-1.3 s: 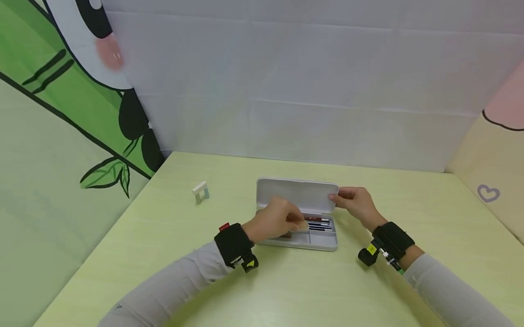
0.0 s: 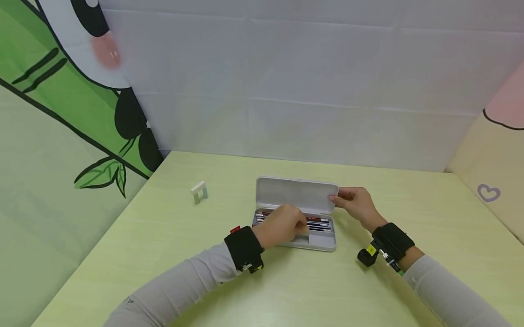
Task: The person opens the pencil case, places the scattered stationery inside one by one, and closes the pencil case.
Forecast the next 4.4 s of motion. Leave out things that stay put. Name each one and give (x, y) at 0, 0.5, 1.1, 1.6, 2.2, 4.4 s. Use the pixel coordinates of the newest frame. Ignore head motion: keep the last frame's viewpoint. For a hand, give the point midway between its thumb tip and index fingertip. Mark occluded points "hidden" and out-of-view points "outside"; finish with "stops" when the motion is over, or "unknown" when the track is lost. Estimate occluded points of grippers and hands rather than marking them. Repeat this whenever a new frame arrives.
white eraser: (198, 187) (198, 187) (198, 187) (198, 187) hidden (307, 216)

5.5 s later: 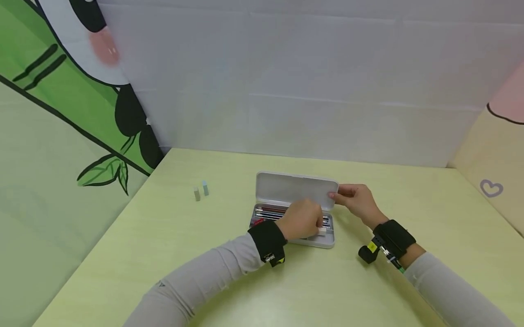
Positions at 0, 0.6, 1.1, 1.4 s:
left hand: (311, 228) (308, 228) (298, 205) unknown

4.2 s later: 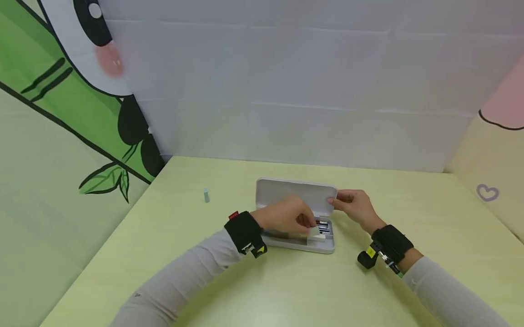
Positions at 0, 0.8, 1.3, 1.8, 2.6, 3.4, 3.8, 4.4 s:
gray-green eraser: (313, 233) (320, 240) (318, 242) stops
light blue eraser: (206, 195) (206, 195) (206, 195) (206, 195) (206, 195) (209, 199) (235, 198) (289, 217)
left hand: (305, 230) (312, 237) (308, 237) (304, 226) (202, 187) (203, 195) (228, 197) (283, 215)

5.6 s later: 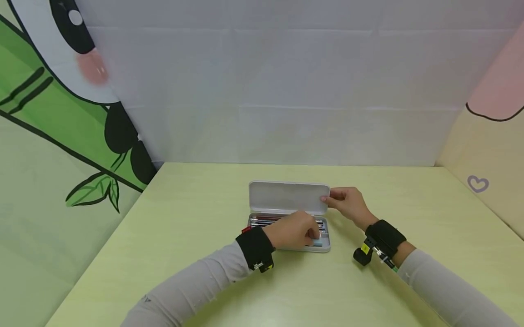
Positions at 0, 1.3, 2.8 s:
left hand: (308, 241) (282, 174) unknown

